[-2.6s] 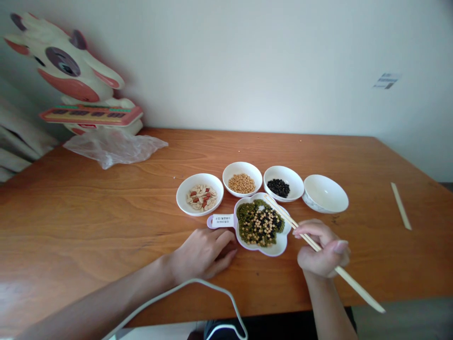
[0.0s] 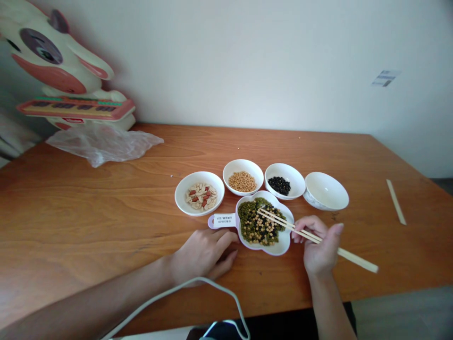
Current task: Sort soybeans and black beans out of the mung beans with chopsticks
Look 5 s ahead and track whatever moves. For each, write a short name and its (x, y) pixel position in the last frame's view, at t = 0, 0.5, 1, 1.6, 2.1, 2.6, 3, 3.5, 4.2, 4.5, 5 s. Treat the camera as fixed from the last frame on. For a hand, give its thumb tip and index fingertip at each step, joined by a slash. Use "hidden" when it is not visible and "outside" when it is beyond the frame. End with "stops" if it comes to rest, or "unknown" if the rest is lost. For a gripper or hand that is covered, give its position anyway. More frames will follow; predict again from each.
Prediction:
pair of wooden chopsticks: (314, 238) (314, 240) (311, 241) (311, 241) (311, 240) (311, 242) (311, 242) (309, 243) (314, 243) (328, 233) (323, 229)
right hand: (346, 227)/(297, 233) (350, 232)/(297, 234) (344, 232)/(293, 236) (341, 232)/(292, 235) (337, 230)/(292, 236) (338, 231)/(291, 236) (339, 231)/(292, 237) (336, 234)/(289, 238) (345, 234)/(298, 238) (379, 231)/(312, 228) (364, 224)/(307, 220)

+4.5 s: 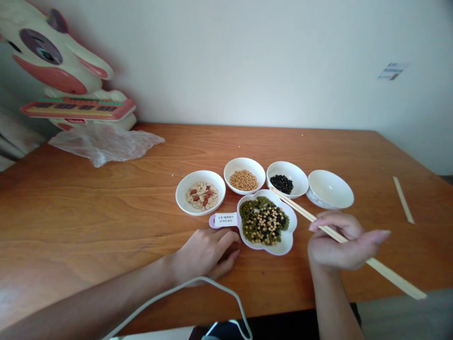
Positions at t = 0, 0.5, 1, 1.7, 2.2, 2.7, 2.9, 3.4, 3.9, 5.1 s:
pair of wooden chopsticks: (333, 233) (327, 229) (316, 236) (310, 234) (310, 234) (315, 240) (323, 245) (329, 238) (328, 238) (313, 240)
right hand: (387, 231)/(316, 228) (371, 224)/(310, 219) (351, 229)/(296, 229) (333, 222)/(289, 228) (334, 221)/(290, 228) (343, 232)/(293, 232) (363, 246)/(303, 234) (368, 237)/(312, 225) (363, 235)/(309, 226) (339, 230)/(291, 235)

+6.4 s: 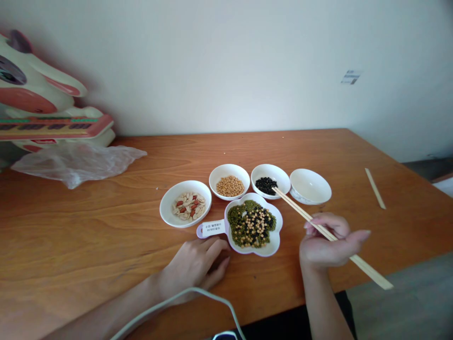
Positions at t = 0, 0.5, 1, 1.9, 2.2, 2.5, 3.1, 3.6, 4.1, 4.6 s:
pair of wooden chopsticks: (326, 232) (310, 232) (302, 234) (298, 234) (298, 234) (301, 235) (301, 236) (298, 235) stops
right hand: (369, 231)/(314, 224) (343, 221)/(295, 223) (329, 220)/(284, 233) (321, 220)/(280, 233) (321, 222)/(281, 233) (325, 222)/(282, 233) (323, 222)/(282, 235) (318, 219)/(278, 232) (316, 222)/(277, 233) (312, 219)/(275, 232)

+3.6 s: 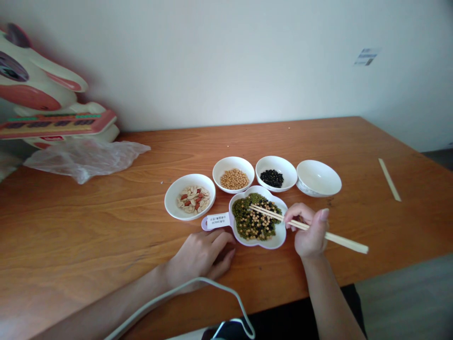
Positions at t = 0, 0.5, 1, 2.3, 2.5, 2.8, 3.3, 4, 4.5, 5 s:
pair of wooden chopsticks: (306, 228) (304, 228) (302, 226) (330, 226) (320, 229) (307, 227) stops
right hand: (327, 212)/(284, 225) (326, 215)/(283, 226) (321, 212)/(281, 225) (380, 225)/(315, 216) (355, 220)/(300, 221) (335, 217)/(286, 224) (326, 211)/(284, 222) stops

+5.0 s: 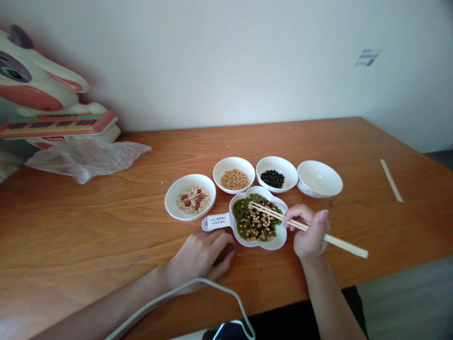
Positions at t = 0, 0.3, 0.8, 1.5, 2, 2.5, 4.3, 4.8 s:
pair of wooden chopsticks: (306, 228) (305, 228) (306, 228) (322, 236) (328, 229) (313, 234) (332, 231) (330, 227)
right hand: (327, 213)/(283, 225) (327, 214)/(284, 224) (328, 213)/(284, 226) (367, 238)/(303, 228) (373, 225)/(308, 218) (342, 222)/(290, 229) (385, 232)/(315, 223) (375, 220)/(313, 217)

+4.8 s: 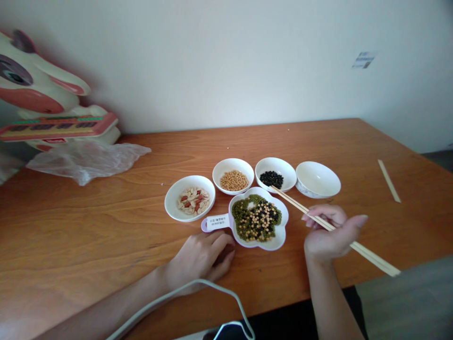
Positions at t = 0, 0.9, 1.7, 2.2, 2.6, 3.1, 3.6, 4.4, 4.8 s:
pair of wooden chopsticks: (328, 227) (313, 222) (300, 225) (302, 234) (298, 235) (304, 235) (303, 231) (296, 231) (296, 233)
right hand: (372, 219)/(312, 217) (330, 205)/(295, 212) (303, 214)/(284, 222) (309, 220)/(284, 217) (302, 219)/(281, 227) (306, 218)/(292, 196) (310, 212)/(299, 191) (301, 216)/(277, 222) (303, 218)/(278, 225)

